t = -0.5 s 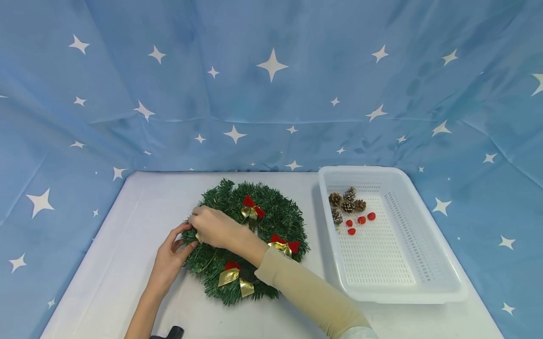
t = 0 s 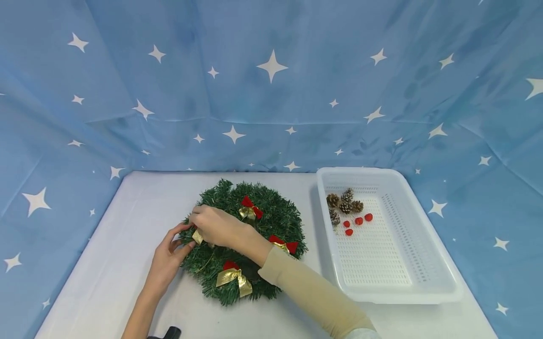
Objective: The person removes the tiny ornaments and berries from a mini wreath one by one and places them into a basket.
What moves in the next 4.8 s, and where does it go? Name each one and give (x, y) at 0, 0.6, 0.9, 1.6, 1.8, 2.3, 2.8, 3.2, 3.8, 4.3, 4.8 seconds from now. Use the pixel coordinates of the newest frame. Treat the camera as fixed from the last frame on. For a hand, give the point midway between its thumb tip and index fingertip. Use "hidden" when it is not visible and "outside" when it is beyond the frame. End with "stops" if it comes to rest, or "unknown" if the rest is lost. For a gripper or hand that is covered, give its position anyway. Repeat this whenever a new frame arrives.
small red ornament: hidden (208, 225) (219, 221) (246, 214) (253, 213) (267, 209) (286, 202) (305, 199) (332, 196) (351, 201) (369, 201)
right hand: (198, 228) (208, 230) (221, 224) (246, 219) (252, 218) (268, 214) (287, 207) (305, 203) (334, 200) (353, 203) (371, 203)

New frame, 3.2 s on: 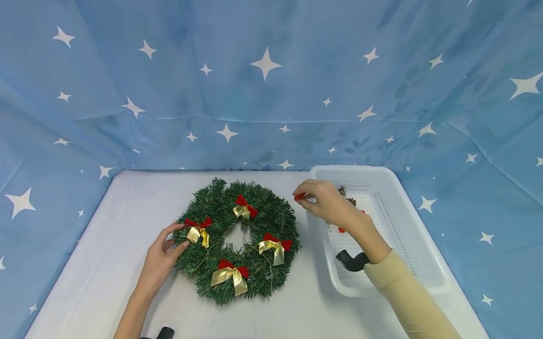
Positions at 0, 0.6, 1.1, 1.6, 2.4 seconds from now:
small red ornament: (300, 197) (326, 194) (344, 198) (362, 199) (365, 206)
right hand: (299, 201) (328, 198) (347, 201) (364, 201) (368, 208)

